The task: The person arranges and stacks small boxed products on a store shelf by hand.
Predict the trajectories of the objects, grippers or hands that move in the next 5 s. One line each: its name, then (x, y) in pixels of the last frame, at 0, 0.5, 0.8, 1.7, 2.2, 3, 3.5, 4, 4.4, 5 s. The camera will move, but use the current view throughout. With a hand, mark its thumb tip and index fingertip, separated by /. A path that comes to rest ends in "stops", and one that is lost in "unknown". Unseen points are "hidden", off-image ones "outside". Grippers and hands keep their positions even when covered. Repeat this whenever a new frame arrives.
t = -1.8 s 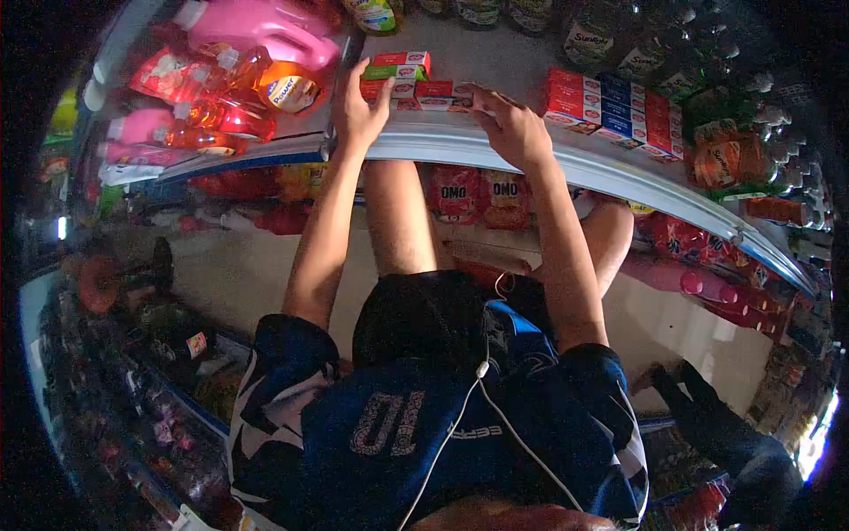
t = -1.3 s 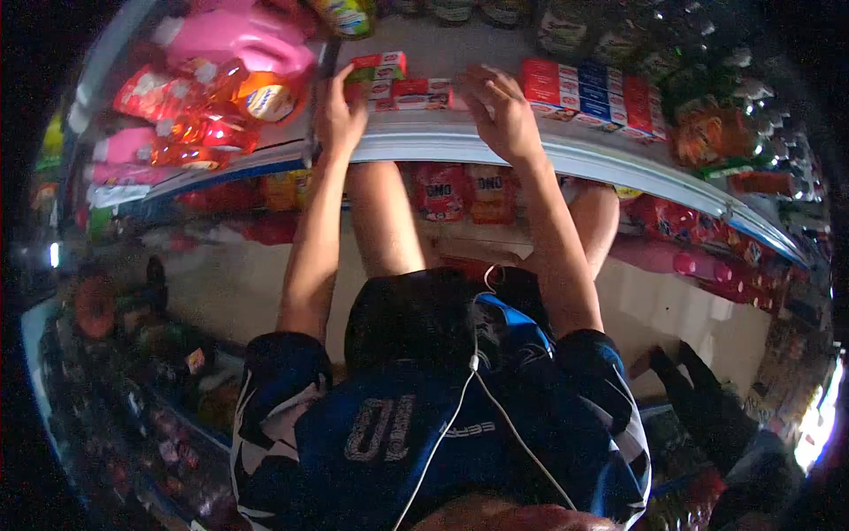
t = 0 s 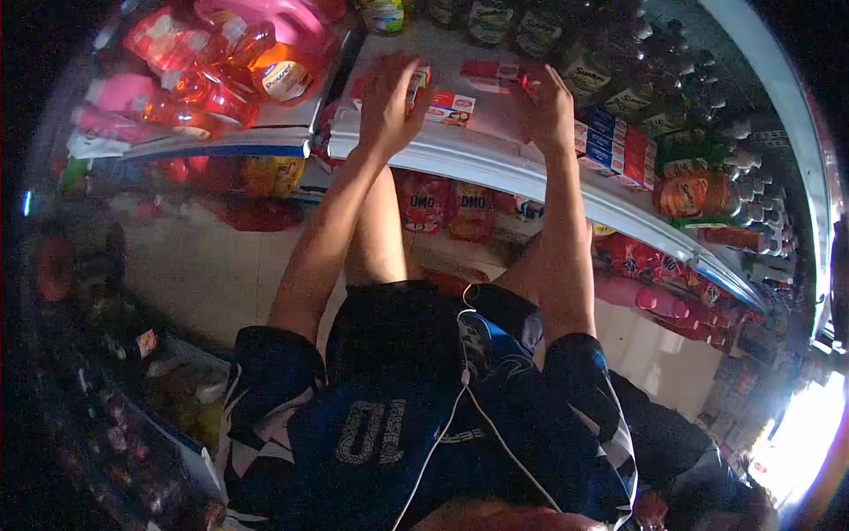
red soap box: (494, 76) (455, 91) stops
red soap box: (568, 128) (568, 128) (568, 128) (568, 128) (568, 128) (526, 103) (504, 64) (450, 73) (449, 73) (460, 75)
left hand: (435, 88)/(423, 59) (437, 99)/(435, 77) (433, 101)/(433, 78) (434, 94)/(430, 66) (539, 123)/(553, 108) (480, 92)/(481, 82) (449, 88)/(447, 73) (409, 68)/(397, 53) (401, 68)/(380, 51) (394, 69)/(368, 49)
right hand: (508, 89)/(513, 71) (475, 99)/(476, 83) (477, 102)/(475, 86) (517, 108)/(519, 94) (576, 134)/(584, 125) (546, 106)/(546, 93) (525, 79)/(532, 63) (481, 89)/(484, 71) (481, 86)/(476, 70) (471, 99)/(490, 76)

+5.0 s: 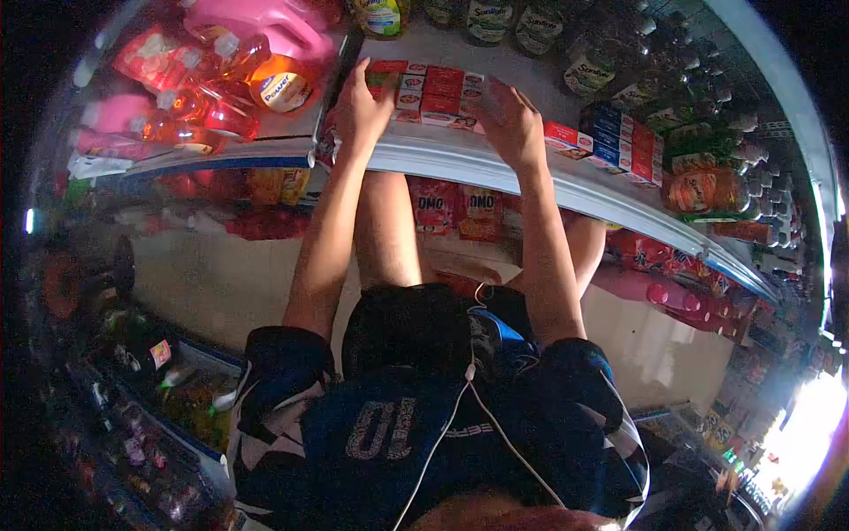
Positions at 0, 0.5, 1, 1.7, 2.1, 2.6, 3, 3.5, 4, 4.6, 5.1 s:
red soap box: (568, 138) (568, 138) (568, 138) (488, 49) (464, 64) stops
blue soap box: (609, 113) (609, 113) (609, 113) (609, 113) (609, 113) (609, 113) (609, 113) (607, 123) (579, 102) (523, 131) (518, 128)
left hand: (394, 75)/(366, 55) (395, 74)/(374, 65) (520, 134)/(548, 115) (457, 71)/(458, 33) (452, 86)/(441, 54) (442, 88)/(430, 68) (473, 78)/(464, 47) (565, 120)/(602, 113) (540, 108)/(549, 86) (471, 109)/(476, 87) (464, 119)/(465, 102)
right hand: (475, 103)/(492, 77) (468, 120)/(481, 108) (569, 151)/(591, 127) (503, 66)/(519, 51) (479, 73)/(486, 56) (493, 82)/(496, 64) (621, 129)/(636, 122) (601, 130)/(614, 108) (591, 114)/(599, 96) (538, 140)/(542, 118) (537, 138)/(540, 114)

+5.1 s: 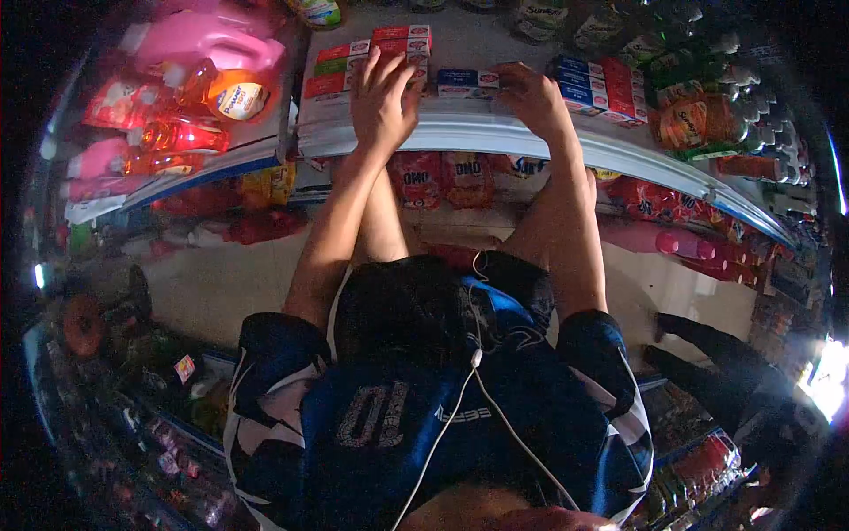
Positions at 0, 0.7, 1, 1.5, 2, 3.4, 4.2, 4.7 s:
blue soap box: (577, 68) (577, 68) (577, 68) (584, 73) (544, 55) (459, 64) stops
left hand: (415, 86)/(412, 69) (419, 84)/(417, 64) (420, 86)/(420, 63) (575, 113)/(577, 66) (519, 55)/(522, 39) (334, 56)/(317, 55) (328, 55)/(310, 51) (333, 57)/(320, 52)
right hand: (496, 90)/(493, 65) (490, 91)/(490, 64) (493, 88)/(497, 63) (601, 83)/(611, 74) (562, 63)/(557, 45) (477, 66)/(483, 48) stops

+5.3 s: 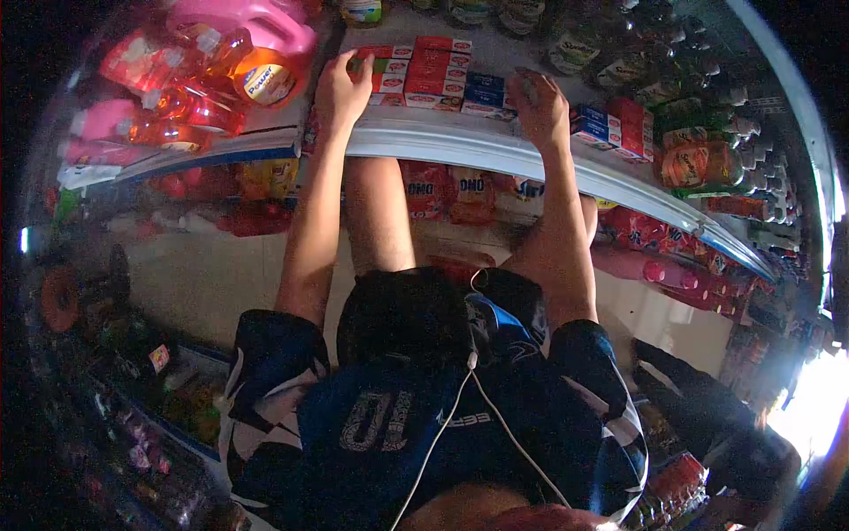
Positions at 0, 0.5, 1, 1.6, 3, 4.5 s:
right hand: (513, 82)/(519, 67) (453, 53)/(451, 48) (451, 55)/(455, 51) (450, 52)/(451, 40) (468, 63)/(460, 44) (624, 117)/(627, 105)

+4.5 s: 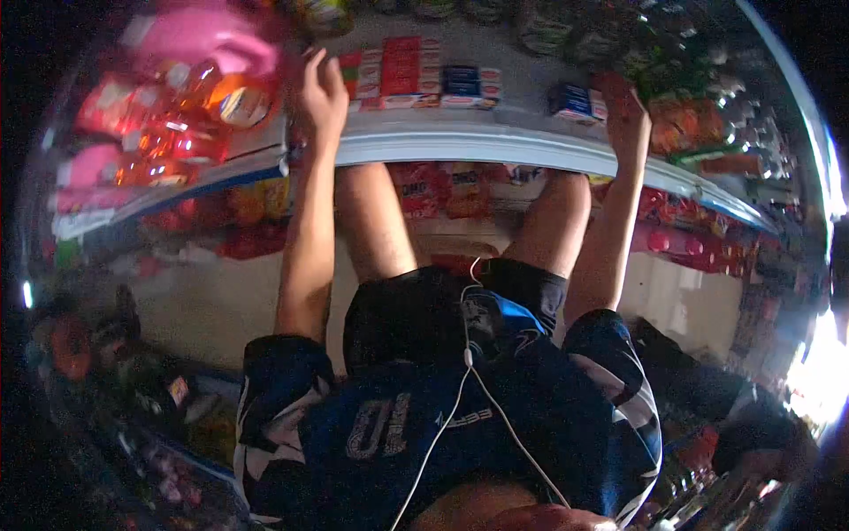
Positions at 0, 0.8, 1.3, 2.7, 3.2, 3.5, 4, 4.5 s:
blue soap box: (578, 97) (567, 89) (479, 46) (476, 61) stops
blue soap box: (577, 114) (577, 114) (577, 114) (590, 112) (517, 38) (473, 39) (470, 48) (467, 48)
left hand: (337, 61)/(329, 49) (545, 102)/(542, 76) (459, 51)/(457, 32) (562, 109)/(573, 94) (476, 49)/(487, 27) (448, 40)/(445, 19) (443, 48)/(443, 32) (442, 47)/(442, 33)
right hand: (606, 89)/(607, 76) (584, 93)/(581, 78) (507, 60)/(505, 36) (599, 122)/(604, 96) (536, 51)/(538, 31) (493, 50)/(492, 33) stops

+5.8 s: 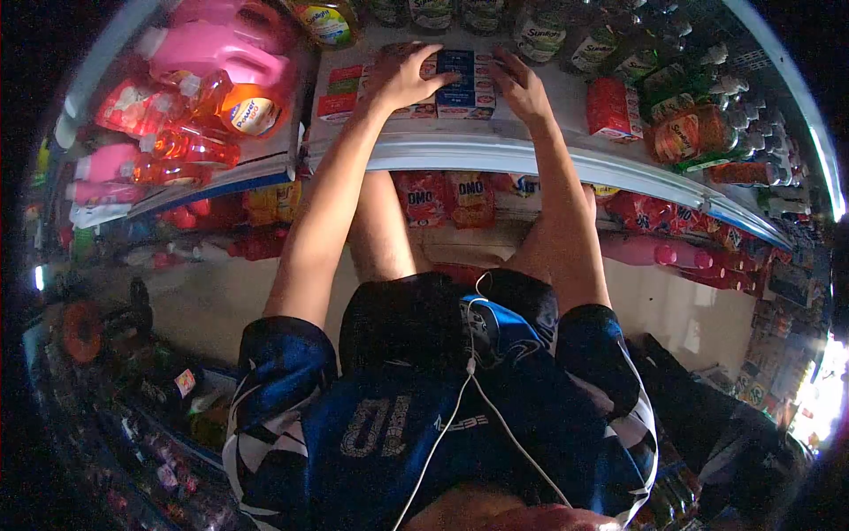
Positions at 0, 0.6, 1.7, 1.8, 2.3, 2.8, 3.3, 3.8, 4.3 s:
pinkish-red soap box: (612, 89) (612, 89) (594, 74) (574, 71) (535, 104) (526, 108) stops
pinkish-red soap box: (616, 112) (616, 112) (616, 112) (616, 112) (616, 112) (616, 112) (616, 112) (621, 111) (576, 80)
left hand: (453, 79)/(440, 47) (441, 46)/(430, 48) (584, 92)/(584, 86) (558, 79)/(555, 63) (503, 100)/(508, 84) (467, 101)/(477, 83) (468, 96)/(473, 81) (619, 107)/(595, 71) (532, 84)/(535, 59)
right hand: (489, 67)/(494, 50) (488, 69)/(492, 53) (606, 95)/(610, 72) (603, 89)/(606, 65) (552, 114)/(552, 94) (552, 117)/(549, 95) (605, 103)/(615, 91) (626, 103)/(632, 90) (585, 87)/(587, 69)

